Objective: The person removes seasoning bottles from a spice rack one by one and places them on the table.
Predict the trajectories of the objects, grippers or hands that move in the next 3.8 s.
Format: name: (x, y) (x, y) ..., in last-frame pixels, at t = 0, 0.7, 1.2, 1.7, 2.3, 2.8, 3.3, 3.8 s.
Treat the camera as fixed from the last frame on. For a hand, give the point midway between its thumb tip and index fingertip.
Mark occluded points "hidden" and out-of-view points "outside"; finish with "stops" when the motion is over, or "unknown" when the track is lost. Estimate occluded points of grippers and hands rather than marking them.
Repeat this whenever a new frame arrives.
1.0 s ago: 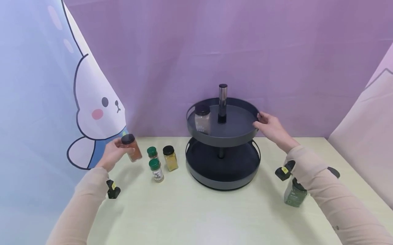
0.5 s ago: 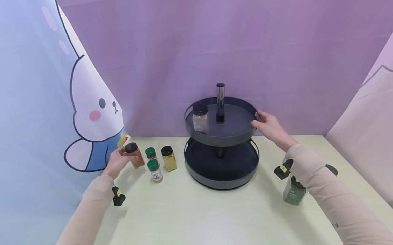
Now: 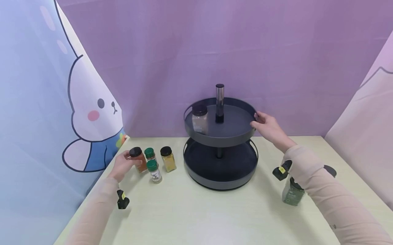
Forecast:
left hand: (137, 156) (136, 159) (136, 160) (136, 161) (136, 160) (133, 147) (152, 127) (179, 117)

